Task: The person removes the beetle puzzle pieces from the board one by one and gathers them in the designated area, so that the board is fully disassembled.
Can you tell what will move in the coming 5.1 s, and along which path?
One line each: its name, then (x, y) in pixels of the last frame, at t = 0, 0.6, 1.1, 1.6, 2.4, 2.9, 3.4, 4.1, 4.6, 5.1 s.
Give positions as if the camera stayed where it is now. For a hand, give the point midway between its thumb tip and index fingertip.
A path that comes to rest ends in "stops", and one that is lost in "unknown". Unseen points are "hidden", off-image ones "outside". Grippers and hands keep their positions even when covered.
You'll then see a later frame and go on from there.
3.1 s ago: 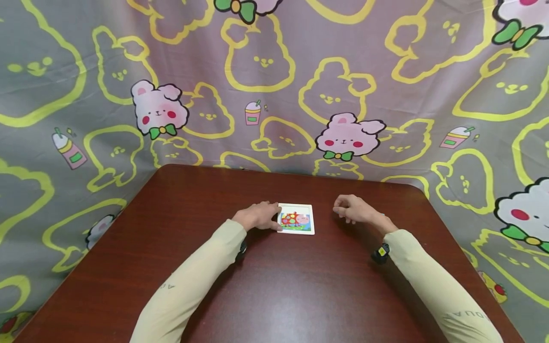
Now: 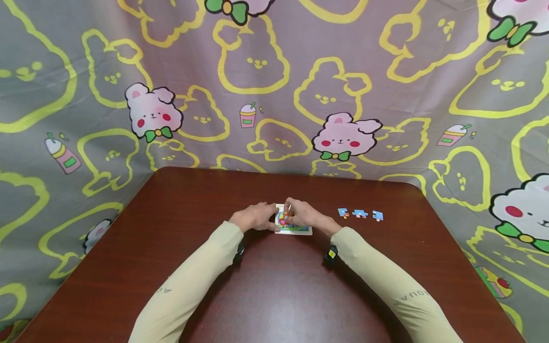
red, yellow and blue edge puzzle piece: (284, 215) (285, 216) (292, 216) (303, 215) (326, 216) (337, 221) (345, 226) (346, 229) stops
right hand: (285, 217) (287, 220) (294, 216) (306, 216) (329, 219) (342, 222) (349, 226) (349, 227) (351, 228) (341, 223)

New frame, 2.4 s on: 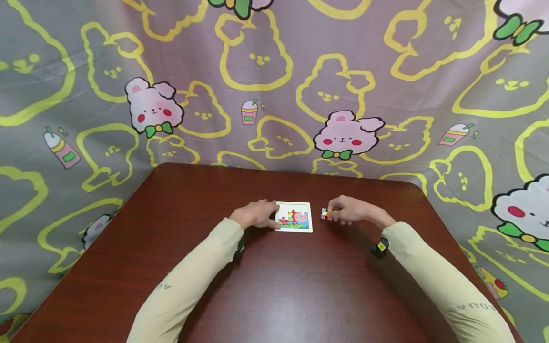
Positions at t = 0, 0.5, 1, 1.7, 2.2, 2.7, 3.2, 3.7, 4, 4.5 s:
red, yellow and blue edge puzzle piece: (327, 214) (338, 220) (346, 224) (347, 228) stops
right hand: (330, 218) (343, 221) (349, 225) (350, 226) (352, 227) (342, 221) (318, 216) (304, 213) (297, 216) (295, 219)

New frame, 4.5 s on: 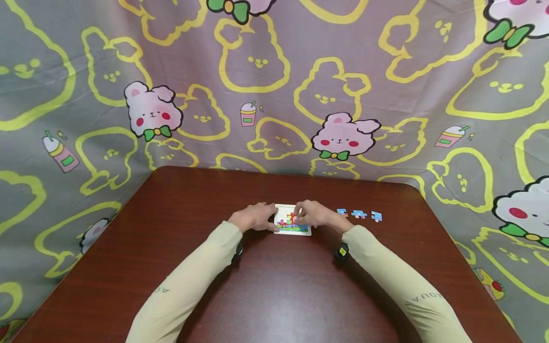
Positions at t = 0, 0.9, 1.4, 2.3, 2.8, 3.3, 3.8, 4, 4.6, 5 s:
red and yellow center puzzle piece: (292, 218) (292, 218) (292, 215) (297, 211) (313, 209) (328, 208) (342, 212) (347, 215) (359, 225) (362, 227)
right hand: (295, 219) (295, 219) (294, 215) (298, 211) (314, 208) (331, 206) (343, 210) (350, 212) (361, 223) (366, 226)

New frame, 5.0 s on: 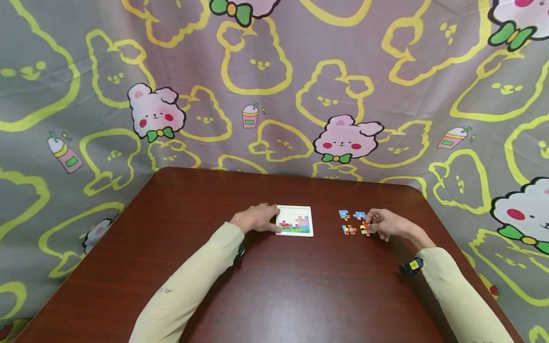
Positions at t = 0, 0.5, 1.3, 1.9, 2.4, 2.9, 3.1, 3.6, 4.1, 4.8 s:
right hand: (368, 227) (366, 227) (336, 215) (319, 218) (310, 221) (305, 222) stops

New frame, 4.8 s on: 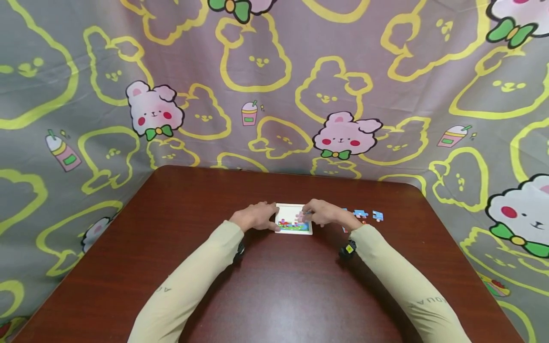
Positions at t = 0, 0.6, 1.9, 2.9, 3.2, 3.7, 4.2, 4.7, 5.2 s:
pink puzzle piece: (302, 216) (318, 213) (361, 221) (380, 229) stops
right hand: (302, 219) (319, 215) (362, 222) (381, 230) (382, 231) (382, 231) (376, 225) (355, 217) (338, 216)

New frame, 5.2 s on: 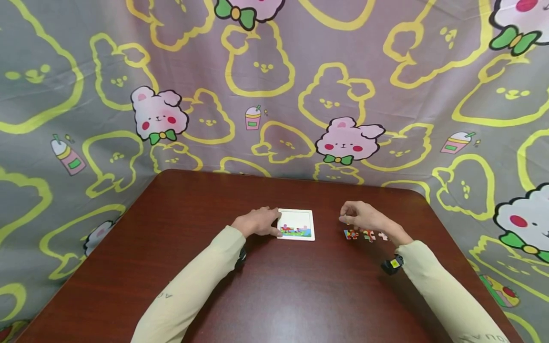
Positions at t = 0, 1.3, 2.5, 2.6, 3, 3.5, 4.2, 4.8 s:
green and red corner puzzle piece: (286, 231) (286, 231) (286, 231) (286, 231) (286, 229) (291, 229) (288, 227) (307, 224)
right hand: (341, 220) (303, 222) (289, 231) (288, 231) (289, 231) (290, 229) (289, 226) (308, 224)

